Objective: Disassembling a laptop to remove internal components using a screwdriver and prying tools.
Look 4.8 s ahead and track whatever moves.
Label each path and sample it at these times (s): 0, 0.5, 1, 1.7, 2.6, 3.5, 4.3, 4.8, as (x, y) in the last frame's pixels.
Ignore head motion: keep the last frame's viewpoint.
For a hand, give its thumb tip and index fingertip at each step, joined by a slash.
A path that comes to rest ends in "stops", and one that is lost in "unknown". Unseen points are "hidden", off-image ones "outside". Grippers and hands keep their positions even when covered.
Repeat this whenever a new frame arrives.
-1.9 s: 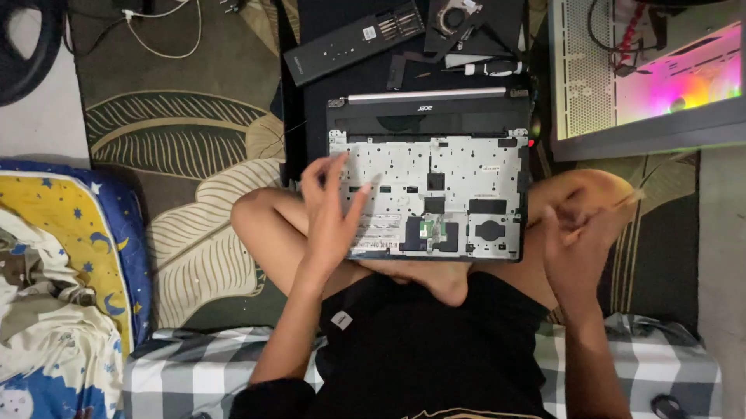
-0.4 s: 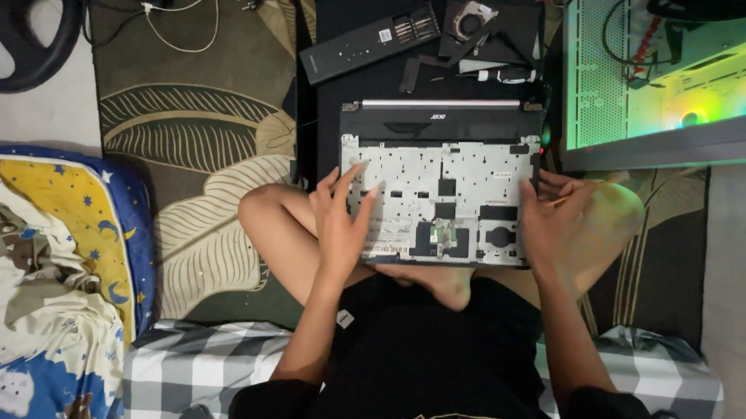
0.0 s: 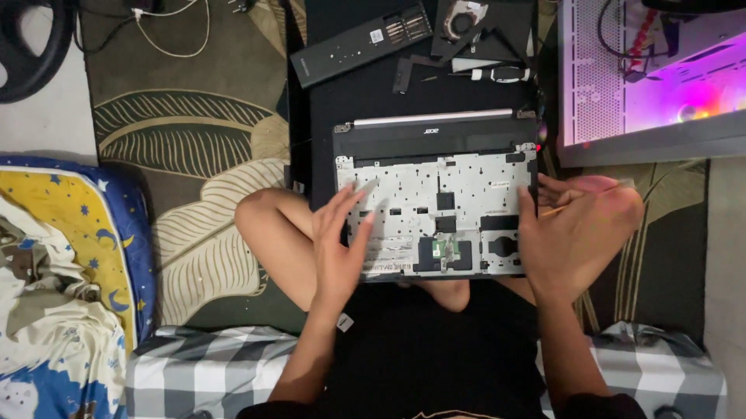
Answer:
small orange-handled brush: (583, 199) (585, 237) (582, 241) (514, 164) (428, 102) stops
left hand: (372, 221)/(362, 193) (352, 280)/(357, 270) (345, 267)/(350, 262) (318, 249)/(317, 258) (361, 173)/(336, 138) (341, 141)/(327, 123) (338, 145)/(326, 123) (336, 146)/(324, 124)
right hand: (524, 191)/(537, 189) (529, 231)/(556, 246) (529, 242)/(561, 245) (484, 185)/(500, 168) (360, 156)/(348, 141) (361, 148)/(347, 141) (362, 138)/(349, 128) (358, 129)/(355, 126)

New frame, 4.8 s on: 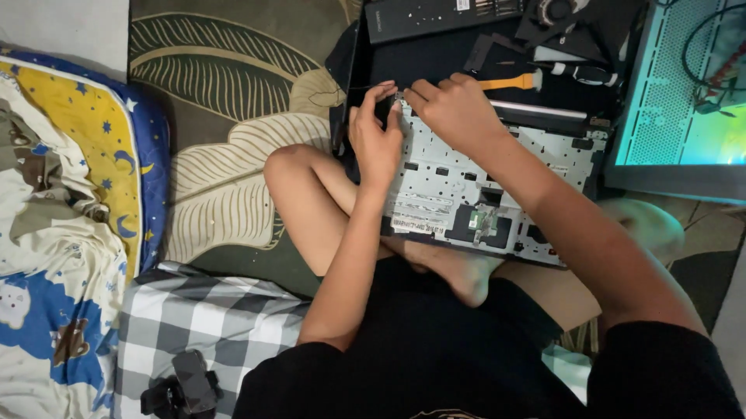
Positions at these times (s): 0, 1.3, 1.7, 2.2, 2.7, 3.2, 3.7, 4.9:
partly disassembled Acer laptop: (495, 180) (497, 179) (496, 181) (483, 179) (482, 180) (478, 179) (480, 180) (485, 179)
left hand: (395, 111)/(390, 85) (397, 108)/(397, 90) (395, 108)/(392, 87) (458, 138)/(455, 124) (585, 143)/(585, 119) (581, 137)/(586, 117) (579, 137)/(585, 121) (573, 142)/(580, 117)
right hand: (424, 98)/(422, 94) (408, 100)/(409, 93) (437, 111)/(445, 89) (603, 146)/(620, 137) (594, 144)/(605, 140) (594, 145)/(608, 139) (596, 144)/(610, 141) (591, 157)/(607, 150)

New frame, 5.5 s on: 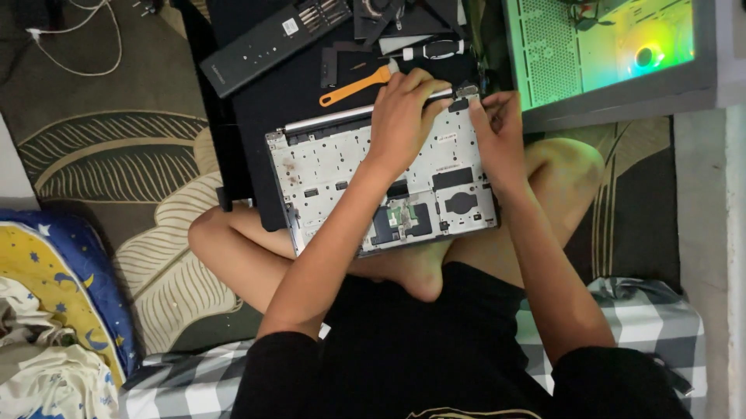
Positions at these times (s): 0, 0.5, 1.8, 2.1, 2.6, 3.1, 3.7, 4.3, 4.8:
left hand: (446, 103)/(447, 89) (445, 106)/(445, 89) (437, 126)/(435, 101) (305, 200)/(299, 193) (306, 248)/(319, 245) (303, 242)/(317, 247) (307, 234)/(318, 244) (298, 238)/(318, 240) (293, 235)/(314, 241)
right hand: (475, 107)/(484, 104) (472, 113)/(480, 86) (474, 106)/(473, 93) (479, 110)/(498, 109) (484, 200)/(500, 190) (481, 197)/(490, 198) (474, 195)/(479, 206) (480, 201)/(476, 212) (479, 201)/(477, 212)

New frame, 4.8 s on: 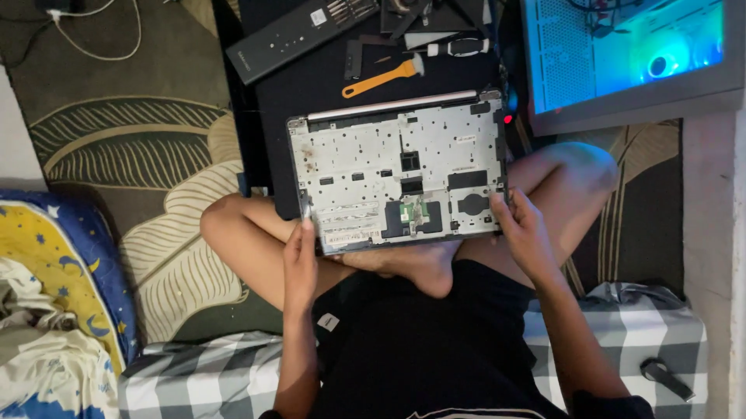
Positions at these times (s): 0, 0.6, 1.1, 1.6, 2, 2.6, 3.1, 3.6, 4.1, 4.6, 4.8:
black and white screwdriver: (456, 48) (456, 48) (456, 48) (456, 48) (456, 48) (456, 48) (456, 48) (456, 48) (471, 65) (425, 144) (421, 146)
left hand: (307, 221)/(327, 229) (319, 221)/(327, 207) (322, 221)/(329, 208) (320, 223)/(329, 215) (319, 226)/(327, 217) (322, 228)/(327, 217) (321, 226)/(326, 213) (320, 227)/(330, 215) (311, 233)/(313, 224) (271, 140)/(294, 161) (262, 37)/(260, 27)
right hand: (493, 198)/(489, 209) (492, 194)/(484, 210) (492, 196)/(483, 210) (494, 198)/(482, 211) (494, 197)/(483, 214) (490, 196)/(480, 214) (487, 201)/(485, 225) (468, 77)/(467, 44) (478, 73)/(477, 54) (432, 150)/(410, 138) (431, 162)/(408, 139)

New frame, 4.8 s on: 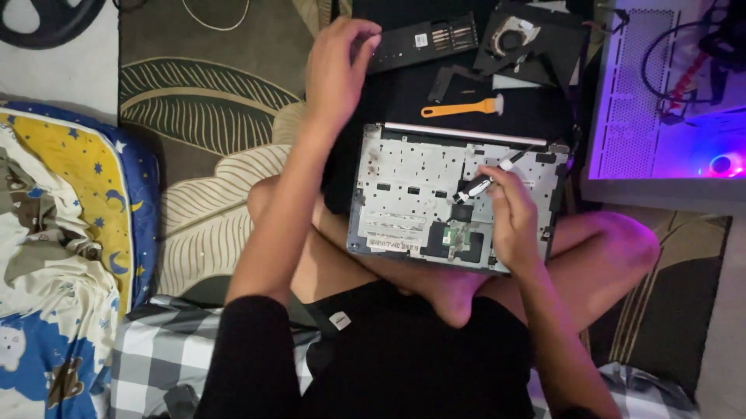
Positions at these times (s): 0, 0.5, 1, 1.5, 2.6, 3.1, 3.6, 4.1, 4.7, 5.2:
black and white screwdriver: (490, 178) (484, 179) (490, 176) (592, 234) (587, 248) (629, 215) (621, 147) (603, 145) (604, 142) (610, 141)
left hand: (376, 44)/(377, 35) (374, 48)/(370, 46) (410, 47)/(409, 45) (479, 189)/(497, 186) (499, 209)/(513, 207) (513, 193)/(529, 182) (538, 164)/(535, 136) (539, 157)/(534, 133) stops
right hand: (495, 196)/(480, 169) (480, 194)/(477, 170) (474, 204)/(489, 160) (556, 224)/(567, 207) (562, 234)/(665, 275) (581, 201)/(701, 225) (590, 157)/(666, 133) (573, 151)/(635, 130) (568, 147)/(637, 129) (582, 150)/(650, 124)

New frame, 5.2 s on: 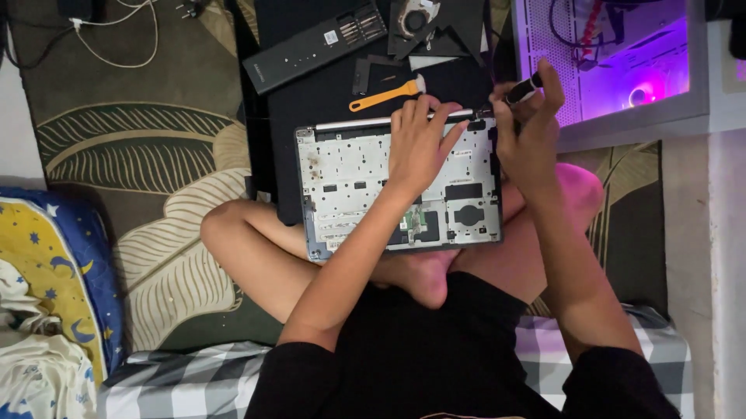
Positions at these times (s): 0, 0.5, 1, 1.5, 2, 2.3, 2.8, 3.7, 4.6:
right hand: (500, 107)/(545, 67) (503, 112)/(533, 66) (485, 105)/(536, 72) (501, 105)/(540, 57) (494, 109)/(548, 71) (497, 113)/(539, 72) (489, 108)/(534, 70) (502, 111)/(541, 71) (492, 111)/(548, 85)

